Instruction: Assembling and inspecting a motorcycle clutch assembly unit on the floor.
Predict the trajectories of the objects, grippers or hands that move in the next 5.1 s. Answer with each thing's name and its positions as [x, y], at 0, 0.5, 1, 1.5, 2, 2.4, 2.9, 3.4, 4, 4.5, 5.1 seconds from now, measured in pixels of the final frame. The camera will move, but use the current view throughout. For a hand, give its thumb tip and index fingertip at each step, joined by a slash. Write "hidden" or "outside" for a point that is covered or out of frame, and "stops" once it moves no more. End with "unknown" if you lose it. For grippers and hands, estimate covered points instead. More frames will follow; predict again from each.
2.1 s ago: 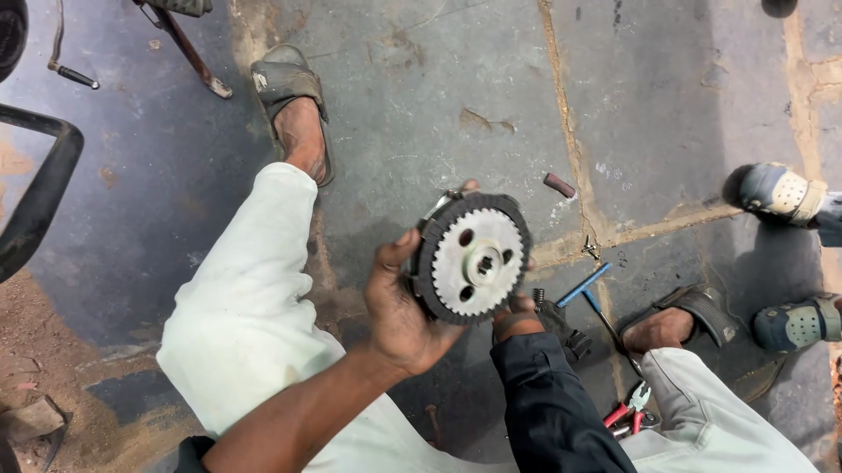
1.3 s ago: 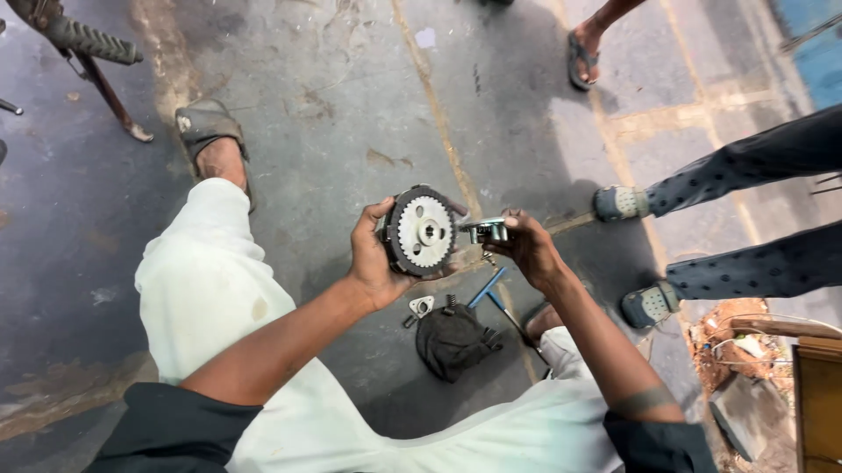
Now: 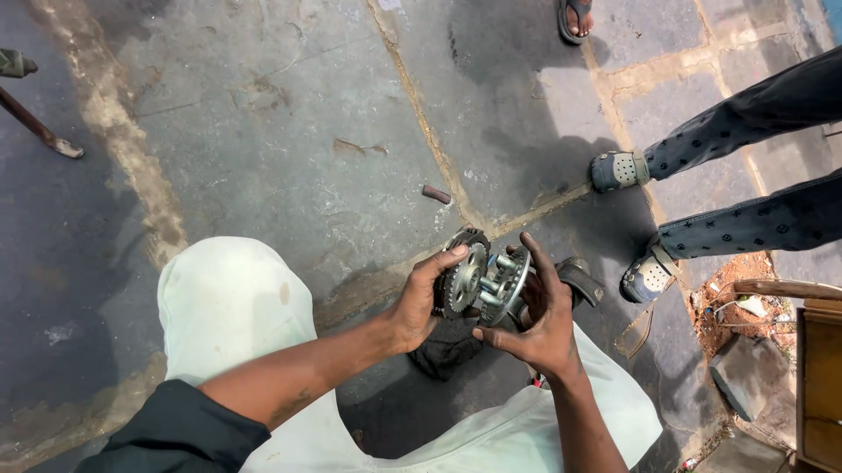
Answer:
clutch hub with black friction plates: [460, 275] [459, 280] [457, 283] [459, 280] [454, 286] [459, 282] [449, 267] [492, 270] [462, 285] [461, 276] [446, 267]
silver clutch pressure plate: [507, 285] [479, 289] [469, 286] [470, 286] [466, 287] [473, 284] [452, 266] [498, 266] [473, 279] [467, 275] [450, 266]
left hand: [456, 248]/[488, 261] [472, 263]/[474, 245] [473, 269]/[453, 243] [473, 273]/[449, 247] [459, 257]/[456, 247] [473, 262]/[466, 240] [484, 285]/[458, 225] [471, 244]/[440, 195] [448, 250]/[484, 266] [460, 253]/[464, 259] [432, 238]/[454, 246]
right hand: [476, 332]/[523, 234] [463, 336]/[485, 243] [444, 338]/[473, 244] [447, 342]/[475, 242] [445, 340]/[478, 243] [449, 336]/[494, 238] [459, 322]/[488, 237] [527, 294]/[516, 284] [501, 289]/[482, 284] [487, 286]/[474, 286] [476, 289]/[465, 268]

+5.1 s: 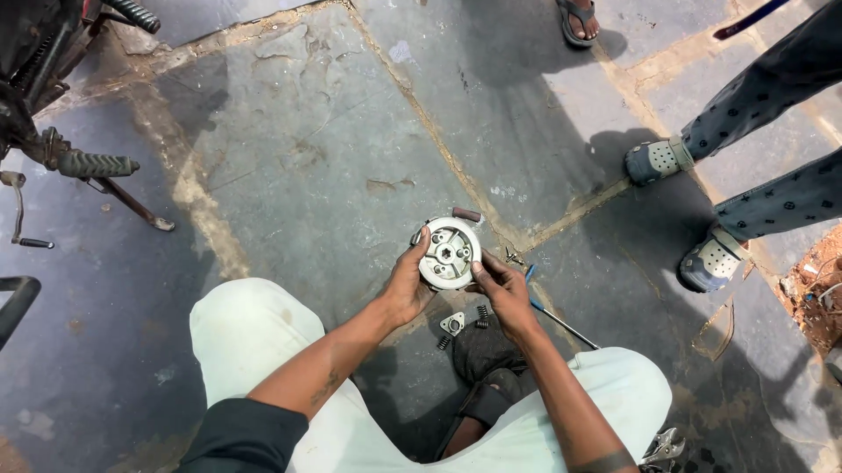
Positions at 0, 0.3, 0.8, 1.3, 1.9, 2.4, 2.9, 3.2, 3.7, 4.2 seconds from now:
clutch hub with black friction plates: [445, 255] [428, 251] [424, 257] [423, 287] [436, 282] [439, 288] [441, 294] stops
silver clutch pressure plate: [449, 254] [432, 250] [426, 256] [425, 287] [438, 281] [441, 287] [443, 294] stops
black coil spring: hidden hidden hidden hidden [486, 331] [486, 324] [494, 304] [494, 294] [461, 305] [461, 306]
black cloth rag: [487, 352] [487, 352] [487, 352] [495, 338] [510, 337] [522, 337] stops
left hand: [422, 229]/[449, 236] [413, 227]/[436, 233] [411, 234]/[423, 236] [418, 265]/[424, 272] [431, 260]/[439, 266] [433, 265]/[442, 271] [434, 272]/[444, 281] [436, 275]/[448, 284] [433, 268]/[451, 285] [434, 268]/[450, 284]
right hand: [475, 271]/[468, 256] [526, 255]/[478, 253] [504, 269]/[507, 249] [473, 341]/[471, 335] [498, 366]/[507, 359] [487, 327]/[486, 316] [485, 306]/[489, 296] [486, 298]/[489, 280] [459, 316]/[463, 297] [456, 313]/[461, 294]

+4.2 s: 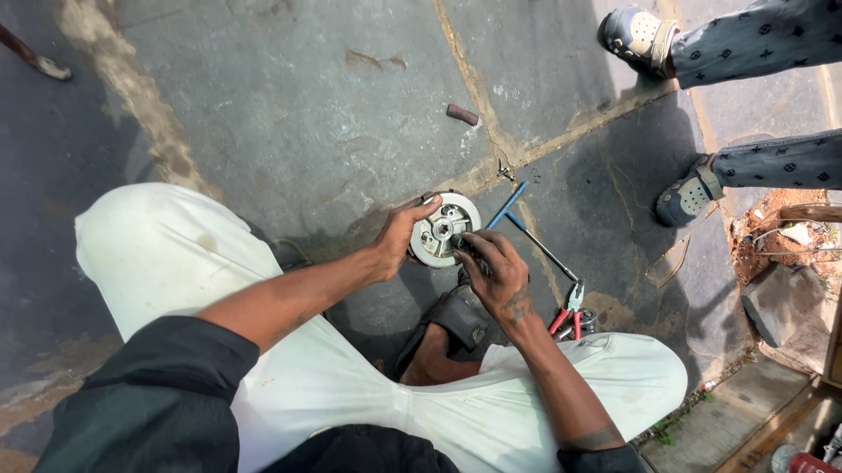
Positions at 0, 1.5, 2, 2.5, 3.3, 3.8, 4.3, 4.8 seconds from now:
black coil spring: hidden hidden [466, 228] [485, 210] [457, 217] [456, 218] [445, 212] [444, 216]
right hand: [457, 256]/[466, 235] [466, 257]/[455, 222] [463, 229]/[462, 222] [479, 220]/[490, 198] [453, 231]/[464, 211] [450, 232]/[460, 213] [484, 211]/[486, 205] [421, 294]/[405, 271]

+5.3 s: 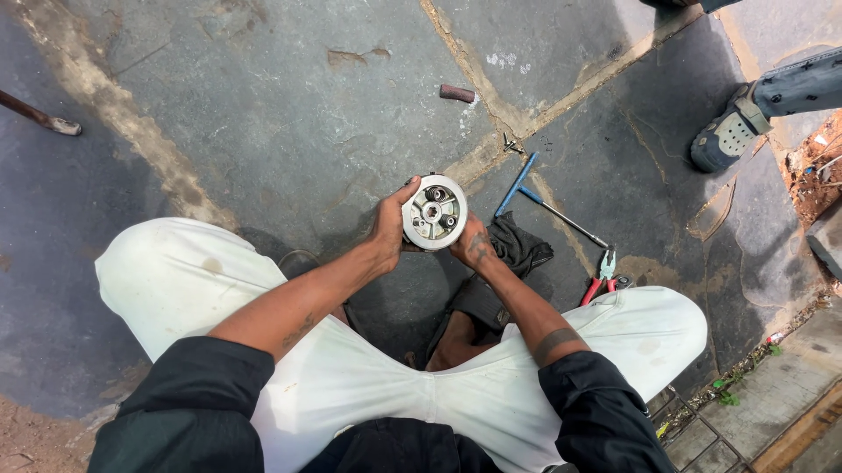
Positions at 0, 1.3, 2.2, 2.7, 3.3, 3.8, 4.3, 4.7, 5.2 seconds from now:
clutch hub with black friction plates: [430, 213] [385, 129] [437, 210] [443, 210] [449, 212] [446, 212] [426, 187] stops
silver clutch pressure plate: [433, 212] [386, 127] [439, 208] [446, 209] [451, 209] [448, 209] [429, 186] stops
black coil spring: [447, 222] [410, 128] hidden hidden hidden hidden hidden hidden hidden
black coil spring: [435, 194] [373, 106] [442, 191] [450, 193] [455, 195] [452, 194] [431, 169] stops
black coil spring: hidden hidden [428, 220] [433, 224] [437, 223] [435, 220] [414, 198] stops
left hand: [413, 178]/[439, 196] [337, 102]/[372, 100] [422, 175]/[444, 196] [431, 178]/[450, 196] [435, 176]/[455, 201] [434, 177]/[451, 197] [415, 155]/[431, 172] stops
right hand: [445, 238]/[440, 225] [389, 202]/[388, 192] [439, 232]/[440, 215] [441, 240]/[436, 214] [439, 240]/[436, 215] [436, 238]/[435, 213] [501, 179]/[507, 166] [464, 224]/[455, 199] [467, 235]/[455, 208]

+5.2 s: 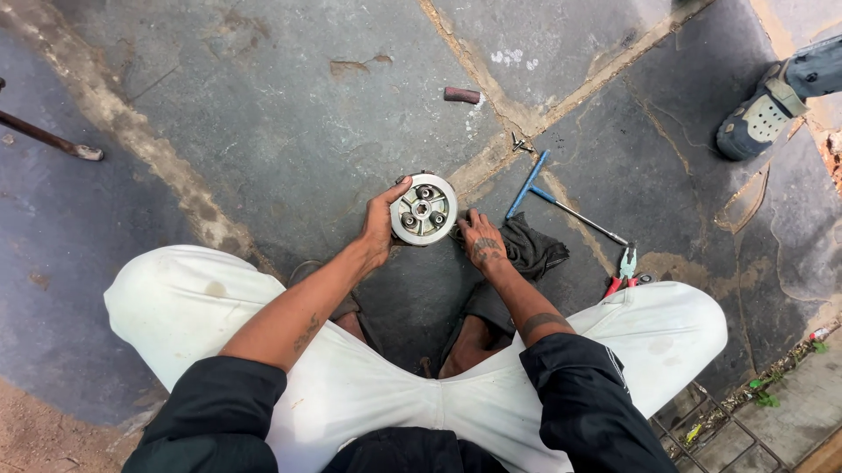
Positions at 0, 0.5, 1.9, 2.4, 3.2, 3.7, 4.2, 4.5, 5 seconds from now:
clutch hub with black friction plates: [421, 209] [425, 209] [442, 224] [443, 223] [447, 226] [450, 219] [447, 217] [456, 213] [474, 217]
silver clutch pressure plate: [422, 209] [427, 207] [444, 224] [444, 223] [450, 225] [453, 220] [450, 218] [459, 212] [477, 217]
triangular metal lifter plate: [460, 233] [468, 196] [430, 234] [424, 231] [446, 219] [449, 200] [442, 206] [444, 212] [453, 230]
small metal bolts: [521, 143] [521, 143] [521, 143] [521, 143] [521, 143] [522, 122] [514, 146] [535, 94] [510, 160]
left hand: [407, 178]/[426, 194] [410, 177]/[430, 194] [428, 188]/[453, 206] [428, 188]/[450, 206] [434, 190]/[453, 213] [434, 185]/[456, 208] [431, 183]/[453, 205] [439, 176]/[464, 201] [482, 213]/[485, 204]
right hand: [474, 249]/[460, 222] [472, 204]/[475, 198] [451, 245]/[460, 226] [446, 251]/[449, 233] [540, 156]/[536, 149] [528, 151]/[512, 127] [514, 156]/[518, 147] [552, 95]/[556, 88] [542, 153]/[535, 148]

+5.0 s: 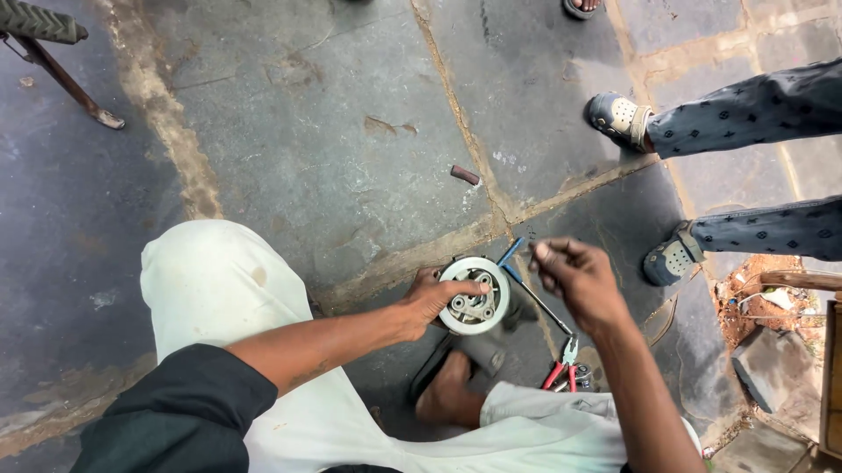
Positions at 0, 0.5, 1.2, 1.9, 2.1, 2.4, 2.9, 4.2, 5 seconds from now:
clutch hub with black friction plates: [470, 294] [457, 289] [457, 291] [458, 291] [460, 289] [461, 291] [471, 256] [478, 237] [482, 235]
silver clutch pressure plate: [472, 296] [459, 291] [459, 292] [460, 292] [461, 290] [463, 292] [473, 257] [480, 237] [484, 235]
triangular metal lifter plate: [474, 298] [460, 292] [460, 295] [462, 294] [463, 292] [464, 294] [474, 260] [481, 238] [484, 238]
small metal bolts: [538, 250] [486, 276] [476, 274] [475, 277] [472, 272] [472, 276] [480, 243] [483, 220] [491, 215]
left hand: [482, 292]/[478, 286] [464, 290]/[463, 283] [466, 296]/[465, 285] [466, 295]/[464, 286] [468, 296]/[464, 286] [468, 297]/[466, 288] [475, 244]/[478, 245] [485, 246]/[485, 231] [488, 244]/[488, 232]
right hand: [539, 252]/[532, 247] [495, 291]/[486, 280] [487, 289]/[480, 278] [475, 289]/[474, 271] [480, 287]/[477, 266] [480, 288]/[480, 268] [490, 247]/[483, 225] [486, 222]/[500, 213] [489, 220]/[502, 212]

